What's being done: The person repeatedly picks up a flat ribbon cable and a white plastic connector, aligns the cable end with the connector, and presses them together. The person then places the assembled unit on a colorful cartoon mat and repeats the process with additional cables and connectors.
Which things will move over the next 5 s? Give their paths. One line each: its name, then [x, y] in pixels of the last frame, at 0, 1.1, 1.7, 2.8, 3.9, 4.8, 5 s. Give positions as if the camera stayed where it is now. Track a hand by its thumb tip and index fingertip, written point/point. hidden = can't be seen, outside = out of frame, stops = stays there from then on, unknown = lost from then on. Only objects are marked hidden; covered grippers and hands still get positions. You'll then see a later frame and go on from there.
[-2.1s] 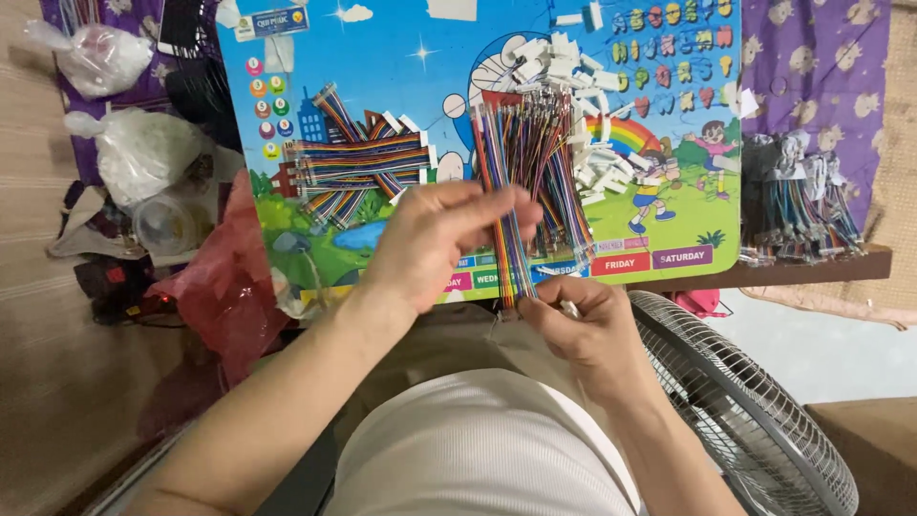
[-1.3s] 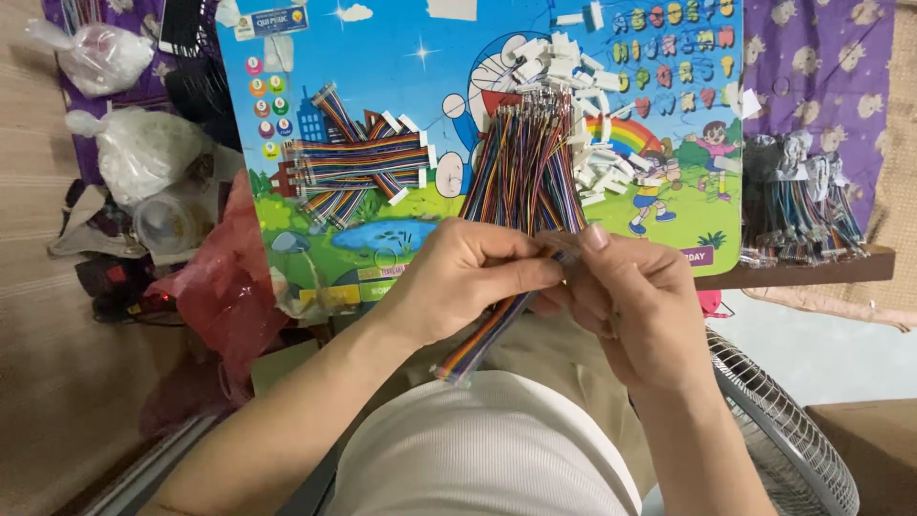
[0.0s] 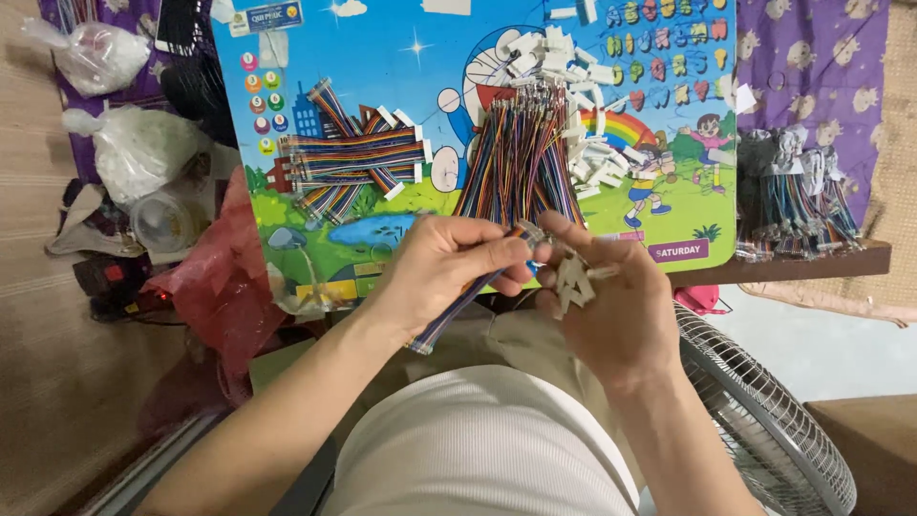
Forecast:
rainbow ribbon cable: [470, 292] [456, 281] [441, 310] [462, 304] [472, 276] [489, 266] [491, 264]
white plastic connector: hidden [527, 273] [546, 294] [558, 291] [534, 272] [541, 264] [543, 264]
handful of white connectors: [576, 282] [589, 289] [612, 296] [616, 296] [581, 295] stops
left hand: [527, 245]/[530, 261] [529, 301]/[527, 308] [524, 317]/[522, 322] [528, 311]/[529, 318] [514, 296]/[508, 309] [519, 285]/[517, 310] [507, 286]/[494, 303]
right hand: [591, 248]/[543, 216] [537, 294]/[527, 286] [561, 309]/[550, 287] [565, 308]/[555, 291] [529, 291]/[531, 283] [535, 282]/[536, 274] [535, 275]/[533, 269]

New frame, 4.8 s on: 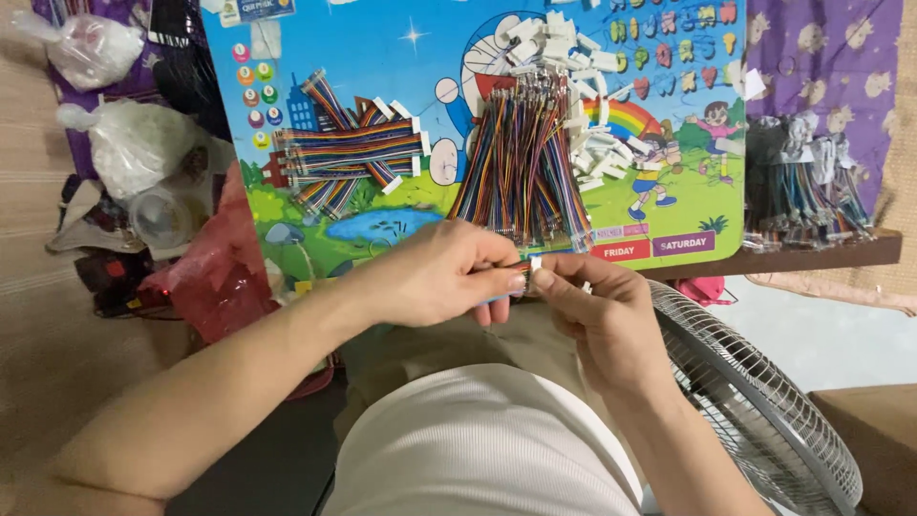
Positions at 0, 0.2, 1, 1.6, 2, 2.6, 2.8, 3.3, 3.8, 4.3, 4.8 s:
rainbow ribbon cable: [476, 272] [476, 271] [334, 167] [348, 166] stops
rainbow ribbon cable: hidden hidden hidden hidden [532, 181] [498, 230] [483, 276] [480, 306] [483, 305] [472, 286] [468, 296]
white plastic connector: [536, 265] [537, 264] [420, 157] stops
left hand: [516, 282]/[514, 308] [504, 283]/[491, 300] [438, 185]/[433, 153] [510, 195]/[489, 218] [524, 238]/[517, 220] [501, 136]/[522, 144] [558, 220]/[546, 244] [548, 263]/[537, 286] [539, 271]/[525, 295] [535, 251]/[533, 265] [530, 301]/[529, 309]
right hand: [533, 278]/[535, 270] [533, 271]/[531, 264] [584, 236]/[555, 264] [522, 239]/[515, 239] [521, 256]/[517, 272] [500, 330]/[504, 345] [571, 247]/[565, 292] [568, 215]/[569, 301] [563, 229]/[555, 258] [604, 247]/[555, 210] [549, 289]/[542, 251]

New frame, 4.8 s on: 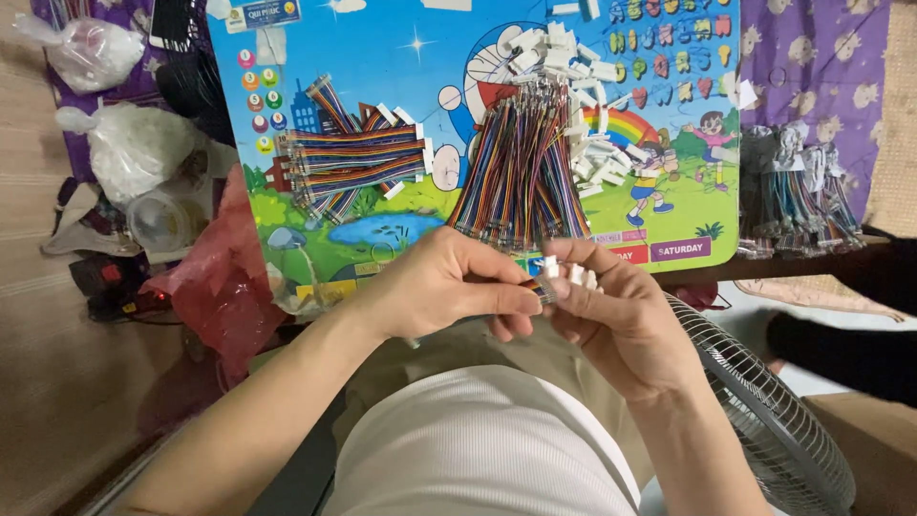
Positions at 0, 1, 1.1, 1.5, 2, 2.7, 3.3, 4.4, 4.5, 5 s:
rainbow ribbon cable: [476, 301] [442, 322] [444, 321] [446, 318] [444, 312] [438, 303] [465, 292] [355, 162] stops
white plastic connector: [550, 268] [546, 302] [548, 302] [549, 308] [548, 298] [535, 290] [531, 287] [415, 139] stops
handful of white connectors: [583, 278] [578, 300] [585, 301] [599, 306] [594, 301] [579, 305] [578, 303] hidden hidden hidden
left hand: [537, 305]/[535, 313] [527, 327]/[519, 334] [527, 330]/[522, 335] [523, 325]/[521, 331] [525, 314]/[520, 320] [516, 307]/[514, 319] [501, 294]/[503, 316] [451, 194]/[448, 171] [491, 224]/[485, 225] [511, 215]/[503, 225]
right hand: [553, 293]/[545, 256] [557, 315]/[545, 296] [557, 316]/[546, 297] [561, 321]/[550, 301] [552, 306]/[546, 288] [529, 304]/[532, 293] [525, 298]/[527, 296] [527, 245]/[538, 254] [519, 248]/[532, 254] [520, 222]/[507, 240]

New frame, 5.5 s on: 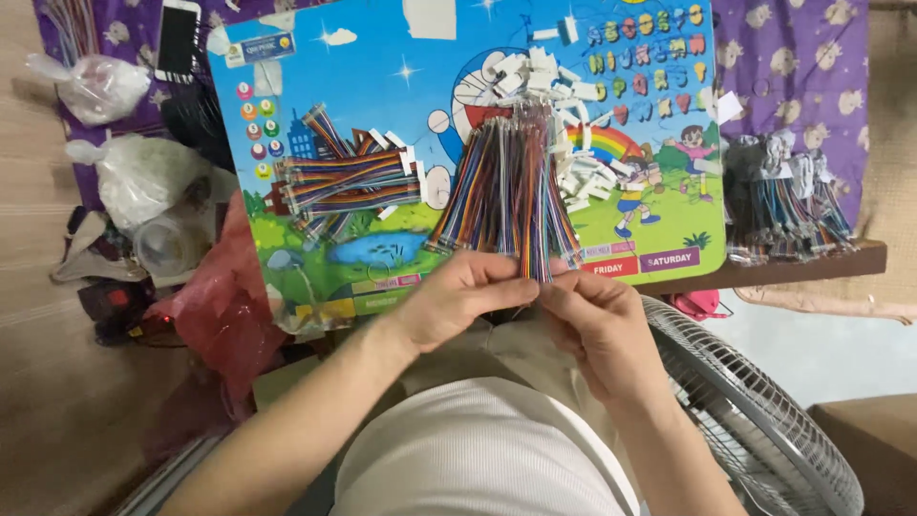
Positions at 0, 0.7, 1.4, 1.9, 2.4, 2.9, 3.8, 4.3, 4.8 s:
rainbow ribbon cable: [534, 201] [489, 260] [485, 328] [488, 334] [476, 315] [473, 332] [473, 321] stops
left hand: [547, 288]/[556, 295] [481, 189]/[506, 177] [547, 289]/[542, 304] [542, 299]/[540, 314] [526, 284]/[531, 298] [528, 334]/[527, 341] [526, 330]/[525, 341] [526, 322]/[523, 330] [525, 314]/[524, 324]
right hand: [542, 292]/[544, 305] [514, 353]/[501, 363] [560, 248]/[567, 310] [560, 262]/[570, 318] [586, 300]/[539, 246] [540, 311]/[527, 284] [540, 321]/[536, 296] [535, 305]/[525, 283] [549, 296]/[526, 297]

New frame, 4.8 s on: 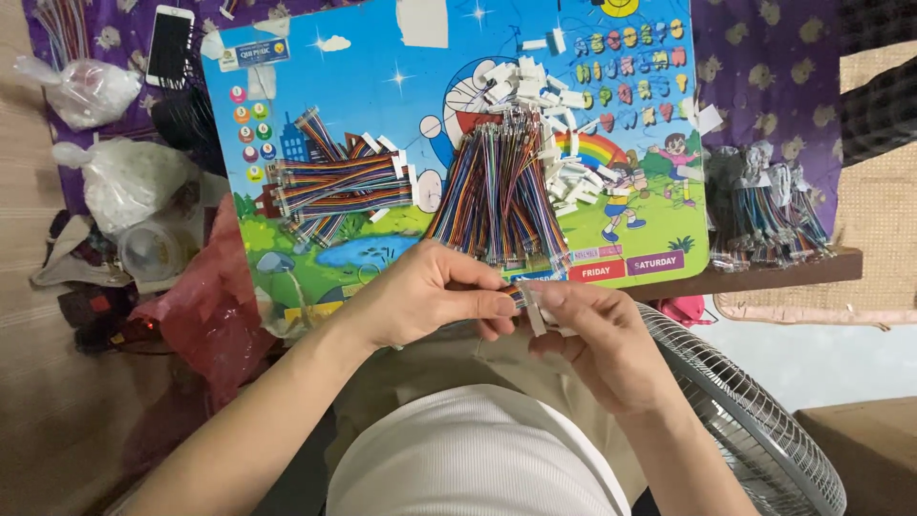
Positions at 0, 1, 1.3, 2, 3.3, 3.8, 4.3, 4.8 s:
rainbow ribbon cable: [461, 311] [430, 337] [426, 333] [423, 334] [431, 298] [434, 294] [455, 269] [438, 289]
white plastic connector: [533, 308] [523, 311] [521, 312] [522, 322] [507, 291] [500, 279] [511, 248] [486, 272]
handful of white connectors: [563, 330] [554, 308] [549, 311] [550, 314] hidden hidden [547, 249] hidden
left hand: [515, 309]/[514, 319] [499, 340]/[502, 343] [497, 332]/[496, 337] [500, 339]/[487, 351] [498, 281]/[483, 292] [484, 266]/[461, 283] [492, 245]/[470, 255] [465, 273]/[463, 286]
right hand: [539, 292]/[516, 295] [530, 324]/[519, 304] [528, 327]/[518, 307] [535, 329]/[521, 312] [504, 294]/[501, 291] [497, 279]/[498, 282] [514, 244]/[509, 242] [509, 264]/[504, 269]

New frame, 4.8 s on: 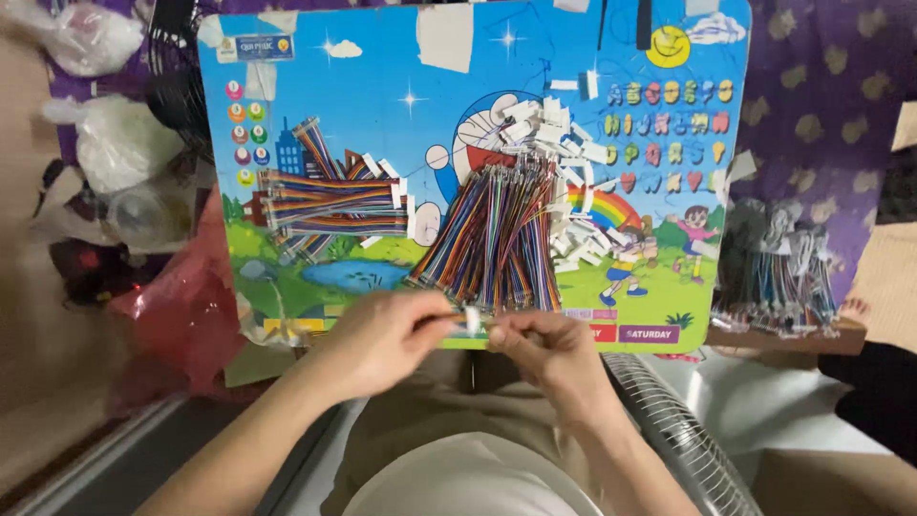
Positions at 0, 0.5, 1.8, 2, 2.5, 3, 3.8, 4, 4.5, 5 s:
rainbow ribbon cable: [423, 322] [358, 212] stops
rainbow ribbon cable: hidden hidden [498, 369] [556, 326] [506, 289] [487, 314] [485, 427] [479, 432] [482, 435] [477, 464]
white plastic connector: [473, 321] [383, 162] stops
left hand: [448, 331]/[443, 344] [435, 245]/[425, 244] [476, 287]/[510, 300] [460, 251]/[499, 265] [538, 353]/[536, 370] [468, 268]/[495, 265] [543, 392]/[538, 399] [530, 387]/[527, 398] [523, 388]/[513, 413] [536, 421]/[536, 442]
right hand: [494, 334]/[488, 336] [530, 310]/[528, 316] [524, 431]/[535, 450] [583, 418]/[562, 382] [523, 365]/[543, 399] [525, 397]/[527, 410] [545, 337]/[552, 393] [546, 347]/[550, 406] [541, 359]/[527, 389] [517, 377]/[501, 385]

